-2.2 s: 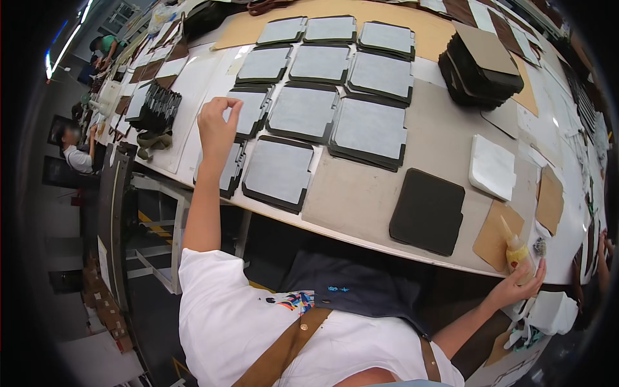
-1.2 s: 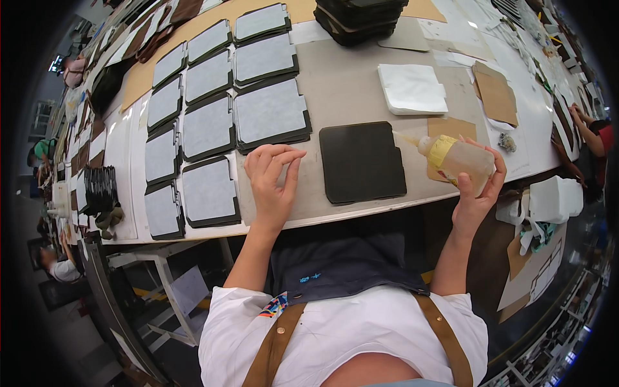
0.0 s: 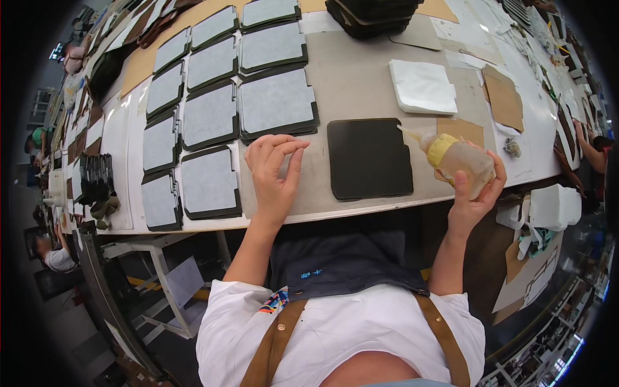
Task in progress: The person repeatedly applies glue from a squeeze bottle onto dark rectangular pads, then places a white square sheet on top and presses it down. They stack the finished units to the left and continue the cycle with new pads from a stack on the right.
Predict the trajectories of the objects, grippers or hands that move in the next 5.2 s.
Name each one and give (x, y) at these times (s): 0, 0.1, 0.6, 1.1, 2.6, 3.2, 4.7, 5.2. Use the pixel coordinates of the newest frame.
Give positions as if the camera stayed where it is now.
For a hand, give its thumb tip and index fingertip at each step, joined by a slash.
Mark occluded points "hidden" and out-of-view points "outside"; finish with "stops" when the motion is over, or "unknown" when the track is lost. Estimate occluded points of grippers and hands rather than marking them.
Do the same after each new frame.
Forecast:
glue squeeze bottle with yellow label: (457, 158) (453, 160) (419, 157) (396, 139) (474, 122) (467, 123) (471, 160) (475, 181)
right hand: (457, 168)/(490, 152) (452, 169)/(486, 152) (412, 170)/(454, 140) (399, 156)/(436, 108) (504, 130)/(492, 102) (484, 130)/(488, 95) (484, 186)/(491, 125) (492, 205)/(497, 145)

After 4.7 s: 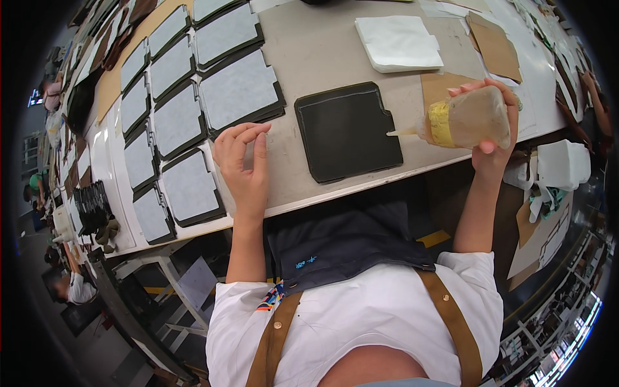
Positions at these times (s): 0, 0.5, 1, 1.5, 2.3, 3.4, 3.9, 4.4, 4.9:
glue squeeze bottle with yellow label: (464, 121) (472, 144) (472, 198) (447, 212) (453, 178) (492, 126) stops
white square sheet: (399, 43) (399, 43) (399, 43) (399, 43) (399, 43) (396, 40) (458, 27) (380, 77) (348, 144)
right hand: (484, 151)/(484, 76) (495, 172)/(494, 99) (481, 219)/(504, 178) (435, 240)/(490, 206) (483, 219)/(485, 155) (396, 60)/(401, 61) (490, 43)/(483, 43) (366, 143)/(379, 129) (388, 134)/(388, 123)

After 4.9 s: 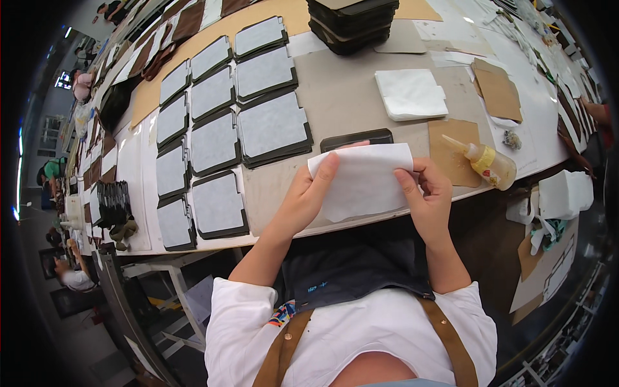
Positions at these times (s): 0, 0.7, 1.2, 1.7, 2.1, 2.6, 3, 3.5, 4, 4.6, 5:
left hand: (338, 158)/(357, 153) (343, 190)/(327, 146) (340, 184)/(336, 162) (342, 185)/(336, 163) (341, 186)/(336, 163) (341, 186)/(335, 164) (340, 186)/(335, 162) (331, 180)/(331, 162) (322, 182)/(318, 159) (346, 190)/(331, 145) (345, 234)/(345, 185)
right hand: (397, 173)/(397, 164) (404, 163)/(405, 164) (390, 155)/(396, 156) (391, 158)/(396, 148) (392, 162)/(389, 149) (391, 161)/(390, 150) (392, 162)/(391, 150) (394, 165)/(394, 148) (401, 160)/(407, 137) (373, 193)/(391, 137) (386, 231)/(393, 182)

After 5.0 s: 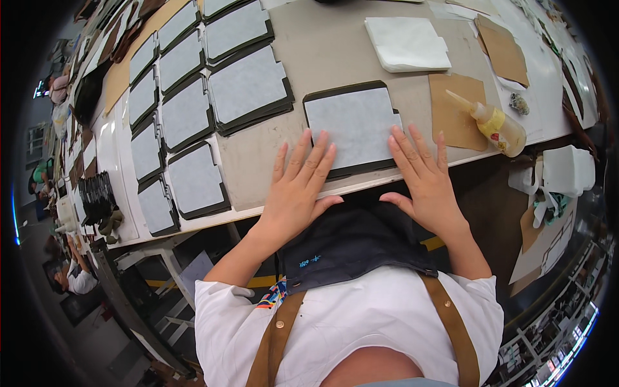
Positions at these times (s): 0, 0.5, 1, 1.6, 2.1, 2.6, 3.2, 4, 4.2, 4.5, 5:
glue squeeze bottle with yellow label: (500, 130) (500, 130) (500, 130) (500, 130) (500, 130) (500, 130) (500, 130) (497, 128) (517, 135) (496, 126) (461, 122)
dark rectangular pad: (352, 130) (352, 130) (352, 124) (222, 86) (152, 92) (164, 53) (180, 62) stops
white square sheet: (352, 129) (352, 129) (353, 122) (223, 86) (152, 92) (164, 52) (179, 61) stops
left hand: (337, 200)/(334, 147) (331, 186)/(337, 160) (294, 158)/(309, 156) (190, 79)/(196, 78) (131, 96)/(134, 96) (143, 58)/(149, 56) (159, 83)/(156, 72) (188, 111)/(204, 87) (242, 142)/(261, 123) (306, 155)/(305, 151) (309, 154)/(297, 158)
right hand: (383, 197)/(390, 141) (374, 171)/(375, 160) (379, 159)/(384, 158) (403, 144)/(405, 139) (404, 140)/(403, 136) (408, 139)/(407, 137) (413, 142)/(412, 137) (509, 140)/(513, 130) (532, 151)/(529, 136) (520, 143)/(518, 118) (463, 134)/(500, 108)

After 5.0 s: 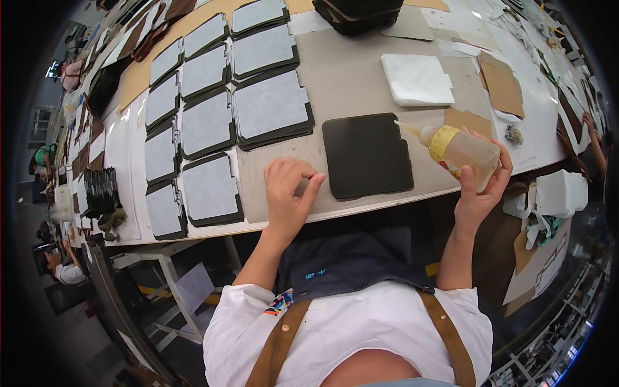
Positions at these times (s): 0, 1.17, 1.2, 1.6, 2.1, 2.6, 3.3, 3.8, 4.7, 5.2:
glue squeeze bottle with yellow label: (460, 152) (458, 150) (458, 150) (449, 154) (412, 157) (383, 145) (394, 123) (399, 161) (463, 109) (465, 124)
right hand: (462, 162)/(495, 139) (462, 158)/(494, 140) (462, 158)/(494, 140) (447, 164)/(486, 141) (400, 174)/(451, 137) (380, 169)/(424, 114) (408, 133)/(418, 80) (421, 176)/(414, 110) (483, 113)/(483, 80) (486, 135)/(482, 90)

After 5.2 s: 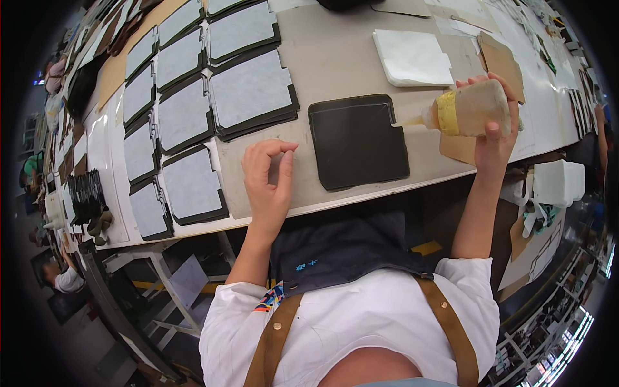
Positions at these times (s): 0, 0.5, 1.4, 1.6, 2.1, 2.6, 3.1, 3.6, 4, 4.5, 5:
glue squeeze bottle with yellow label: (468, 110) (474, 122) (472, 137) (474, 147) (483, 193) (457, 219) (419, 226) (477, 171) (497, 153) stops
left hand: (290, 155)/(291, 151) (288, 155)/(290, 151) (285, 155)/(288, 149) (286, 154)/(288, 150) (285, 153)/(288, 149) (286, 152)/(287, 146) (285, 151)/(287, 146) (287, 154)/(289, 149) (285, 153)/(288, 149) (319, 133)/(323, 126) (384, 97)/(393, 73)
right hand: (492, 125)/(486, 74) (494, 142)/(498, 84) (495, 160)/(491, 94) (494, 173)/(494, 105) (510, 215)/(507, 173) (456, 251)/(496, 211) (405, 271)/(463, 220) (508, 208)/(498, 158) (515, 164)/(536, 165) (405, 77)/(409, 77) (423, 63)/(426, 70)

